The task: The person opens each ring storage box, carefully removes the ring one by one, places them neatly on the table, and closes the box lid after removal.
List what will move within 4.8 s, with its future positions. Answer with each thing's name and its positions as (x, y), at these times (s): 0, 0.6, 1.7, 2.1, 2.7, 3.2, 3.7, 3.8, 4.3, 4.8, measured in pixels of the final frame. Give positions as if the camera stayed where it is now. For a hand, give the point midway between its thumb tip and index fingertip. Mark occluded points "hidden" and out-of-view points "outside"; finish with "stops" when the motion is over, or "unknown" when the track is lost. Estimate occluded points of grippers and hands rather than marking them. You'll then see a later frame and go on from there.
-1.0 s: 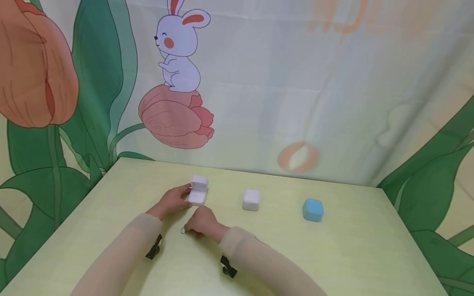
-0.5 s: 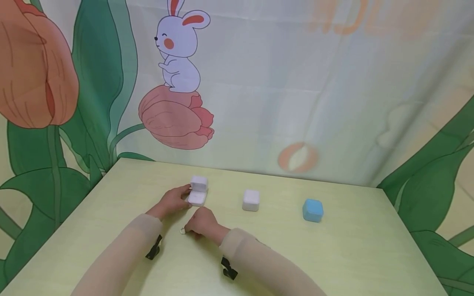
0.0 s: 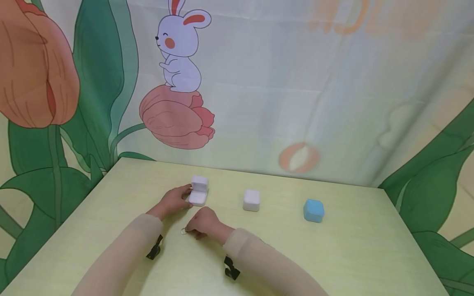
right hand: (188, 221) (187, 220) (202, 182) (206, 177) (207, 174) (207, 173) (206, 175) stops

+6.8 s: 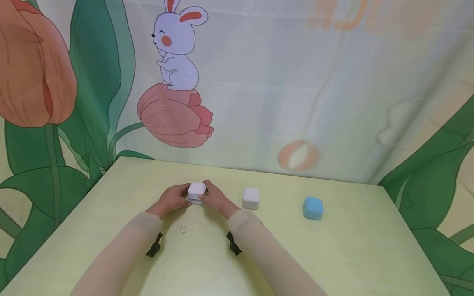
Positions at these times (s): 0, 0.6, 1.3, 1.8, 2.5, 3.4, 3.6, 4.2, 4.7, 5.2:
left hand: (192, 188) (192, 189) (191, 189) (191, 189) (191, 189) (188, 187) (186, 186) (182, 185) (182, 187) (191, 190)
right hand: (200, 185) (200, 186) (199, 187) (200, 186) (201, 186) (205, 189) (207, 190) (210, 194) (220, 196) (228, 200)

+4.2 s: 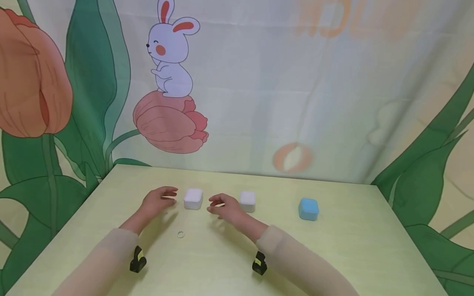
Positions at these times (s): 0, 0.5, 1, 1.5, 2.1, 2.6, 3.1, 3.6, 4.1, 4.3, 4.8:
left hand: (178, 190) (179, 191) (187, 194) (192, 195) (202, 196) (214, 193) (227, 189) (231, 187) (234, 186) (235, 187) (235, 191)
right hand: (207, 198) (216, 200) (225, 204) (235, 205) (246, 202) (254, 195) (257, 190) (259, 184) (258, 183) (256, 183) (253, 187)

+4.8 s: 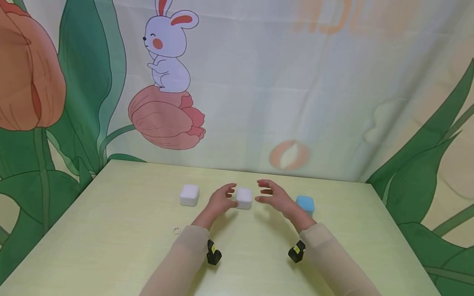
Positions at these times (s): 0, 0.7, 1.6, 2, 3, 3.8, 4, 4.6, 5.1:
right hand: (250, 184) (247, 188) (242, 190) (241, 190) (241, 191) (241, 189) (242, 188) stops

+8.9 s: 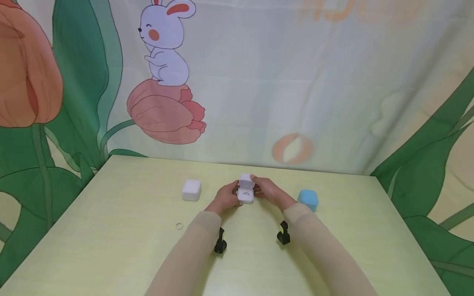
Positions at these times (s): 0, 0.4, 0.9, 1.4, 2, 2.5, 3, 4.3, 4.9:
right hand: (244, 177) (247, 176) (248, 176) (251, 177) (249, 183) (243, 186) stops

